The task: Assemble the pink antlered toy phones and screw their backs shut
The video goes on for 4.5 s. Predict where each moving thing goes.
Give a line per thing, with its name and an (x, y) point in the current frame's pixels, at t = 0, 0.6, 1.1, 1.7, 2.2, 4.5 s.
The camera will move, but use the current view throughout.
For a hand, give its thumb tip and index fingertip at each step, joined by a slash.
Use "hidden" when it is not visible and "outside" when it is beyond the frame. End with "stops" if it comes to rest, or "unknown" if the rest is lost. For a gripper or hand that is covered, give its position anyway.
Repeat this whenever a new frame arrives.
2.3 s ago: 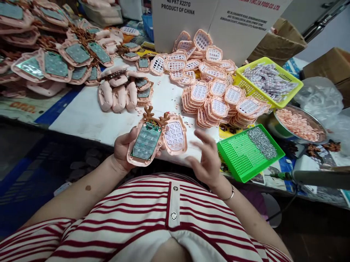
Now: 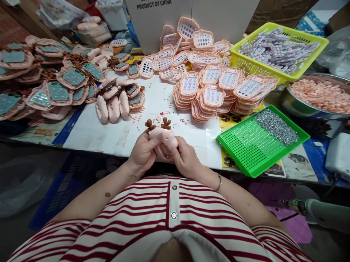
pink antlered phone back shell with circuit board: (161, 137) (178, 138) (162, 143) (175, 143) (172, 134) (205, 157)
pink phone keypad front shell: (166, 142) (180, 136) (163, 141) (177, 141) (172, 140) hidden
electric screwdriver: (324, 213) (324, 213) (324, 213) (324, 213) (324, 213) outside
left hand: (164, 133)/(163, 129) (175, 140)/(173, 130) (173, 148)/(170, 139) (185, 150)/(180, 141) (170, 130)/(174, 128) (212, 156)/(212, 148)
right hand: (168, 146)/(167, 143) (179, 145)/(178, 139) (174, 148)/(168, 140) (182, 150)/(180, 137) (184, 141)/(179, 141) (303, 151)/(288, 135)

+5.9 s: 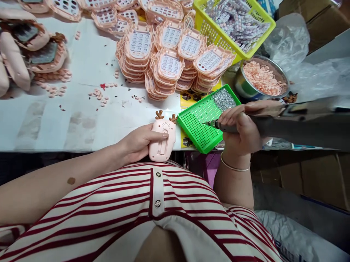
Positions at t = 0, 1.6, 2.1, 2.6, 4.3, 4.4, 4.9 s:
pink antlered phone back shell with circuit board: (162, 139) hidden (158, 137) (160, 131) (158, 129) stops
electric screwdriver: (284, 122) (238, 115) (279, 129) (282, 123) (285, 131) (285, 129) (281, 121)
right hand: (240, 117)/(244, 110) (153, 121)/(169, 123) (230, 123)/(245, 112) (236, 111)/(238, 108) (244, 113)/(238, 114) (245, 114)/(242, 114) (237, 112)/(239, 109)

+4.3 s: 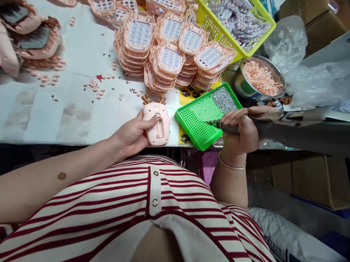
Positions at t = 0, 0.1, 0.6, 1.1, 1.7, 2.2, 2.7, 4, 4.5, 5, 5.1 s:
pink antlered phone back shell with circuit board: (156, 124) (157, 124) (157, 124) (157, 122) (157, 121) (157, 123) (149, 137) outside hidden hidden hidden
electric screwdriver: (282, 129) (281, 127) (278, 120) (256, 150) (250, 160) (272, 153) (275, 121) stops
left hand: (160, 117)/(159, 108) (160, 117)/(160, 108) (161, 118)/(160, 108) (161, 115)/(159, 105) (162, 114)/(158, 101) (165, 119)/(160, 104) (157, 143)/(160, 130) outside unknown
right hand: (243, 109)/(237, 111) (244, 111)/(241, 111) (236, 109)/(239, 106) (207, 156)/(215, 145) (143, 162)/(161, 157) (197, 170)/(207, 149) unknown

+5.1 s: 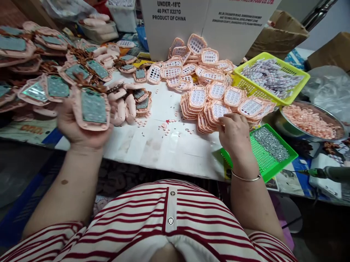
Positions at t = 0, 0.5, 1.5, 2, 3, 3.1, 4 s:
pink antlered phone back shell with circuit board: (92, 106) (159, 142) (142, 149) (152, 145) (167, 139) (167, 143) (169, 151)
pink phone keypad front shell: (234, 97) (232, 100) (172, 142) (179, 145) (176, 142) (174, 145) (174, 148)
left hand: (77, 94)/(99, 90) (152, 130)/(170, 125) (124, 143)/(155, 122) unknown
right hand: (219, 123)/(215, 121) (236, 108)/(231, 107) (190, 148)/(182, 136) (180, 157)/(169, 141) (165, 162)/(171, 132) (165, 165)/(170, 133) (175, 163)/(172, 145)

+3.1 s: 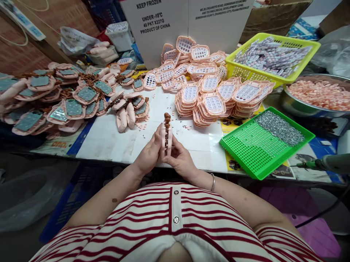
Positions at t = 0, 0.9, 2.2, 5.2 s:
pink antlered phone back shell with circuit board: (164, 140) (165, 147) (168, 135) (210, 163)
electric screwdriver: (332, 164) (332, 164) (332, 164) (345, 160)
left hand: (164, 135)/(169, 124) (166, 143)/(169, 131) (164, 131)/(170, 127) (218, 164)/(216, 154)
right hand: (160, 159)/(166, 131) (169, 157)/(167, 141) (173, 144)/(179, 126) (232, 150)/(235, 136)

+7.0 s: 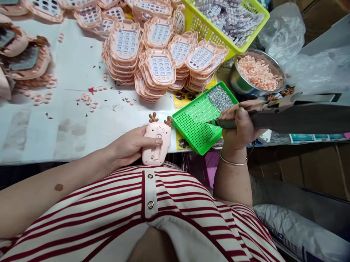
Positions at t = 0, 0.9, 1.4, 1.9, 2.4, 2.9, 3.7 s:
pink antlered phone back shell with circuit board: (156, 143) (154, 146) (154, 147) (156, 140) (153, 131) (152, 130) (154, 131)
electric screwdriver: (282, 119) (270, 132) (255, 151) (292, 121) (286, 129) (243, 175) (276, 139)
left hand: (166, 143)/(167, 132) (165, 144)/(166, 138) (165, 147)/(167, 140) (161, 145)/(165, 138) (157, 133)/(162, 124) (157, 128)/(162, 123) (159, 131)/(163, 124)

